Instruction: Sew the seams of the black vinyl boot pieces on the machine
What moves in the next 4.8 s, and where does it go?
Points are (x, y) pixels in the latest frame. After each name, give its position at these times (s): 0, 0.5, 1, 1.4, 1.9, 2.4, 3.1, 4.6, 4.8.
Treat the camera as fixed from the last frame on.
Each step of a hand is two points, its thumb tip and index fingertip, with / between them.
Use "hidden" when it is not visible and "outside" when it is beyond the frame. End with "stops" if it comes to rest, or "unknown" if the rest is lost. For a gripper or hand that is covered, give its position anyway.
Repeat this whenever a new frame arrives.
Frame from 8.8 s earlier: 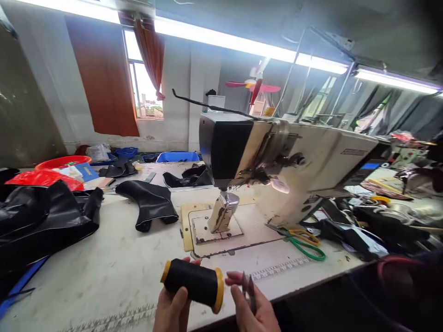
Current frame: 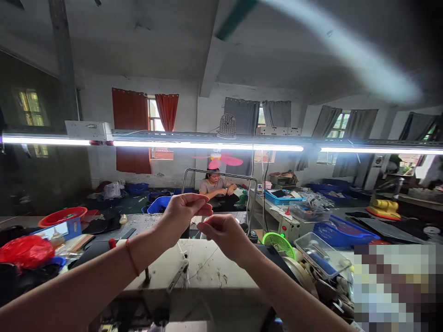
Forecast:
small dark thread snips: hidden hidden (223, 225) (208, 237) (204, 239) (212, 224) (215, 219) (203, 199) (208, 198)
left hand: (211, 199)/(209, 201) (213, 202)/(211, 203) (211, 201)/(208, 201) (209, 198)/(206, 198) (209, 201)/(207, 201) (209, 197)/(208, 197) (206, 205)/(206, 203) (185, 186)/(190, 192) (184, 188)/(190, 194)
right hand: (197, 226)/(205, 238) (196, 224)/(203, 233) (205, 223)/(204, 231) (206, 214)/(201, 227) (195, 238)/(203, 244) (195, 233)/(203, 242) (197, 219)/(200, 228) (193, 201)/(194, 204) (194, 201)/(196, 204)

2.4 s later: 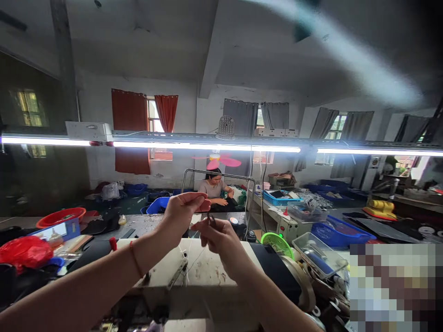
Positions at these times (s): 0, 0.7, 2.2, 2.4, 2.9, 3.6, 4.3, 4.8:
small dark thread snips: (211, 222) (214, 217) (203, 198) (208, 198) (203, 200) (205, 193) (210, 179) (210, 194)
left hand: (208, 196)/(207, 196) (206, 205)/(206, 202) (185, 186)/(190, 192) (183, 188)/(190, 193) (187, 184)/(193, 185) (189, 181)/(196, 185) (197, 188)/(198, 192) (187, 184)/(184, 188)
right hand: (194, 231)/(203, 240) (196, 218)/(200, 226) (192, 200)/(193, 203) (194, 201)/(196, 203) (188, 205)/(192, 209) (197, 196)/(197, 197) (196, 184)/(202, 186) (196, 196)/(199, 193)

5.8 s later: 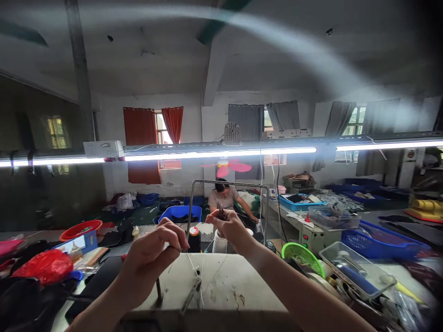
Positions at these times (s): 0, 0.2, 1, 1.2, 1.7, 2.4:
small dark thread snips: (221, 214) (206, 252) outside outside outside outside
left hand: (179, 240)/(176, 253) outside outside outside outside/(149, 319) (144, 323)/(148, 313)
right hand: (203, 215)/(208, 223) (216, 231)/(217, 212) outside outside (144, 327)/outside outside

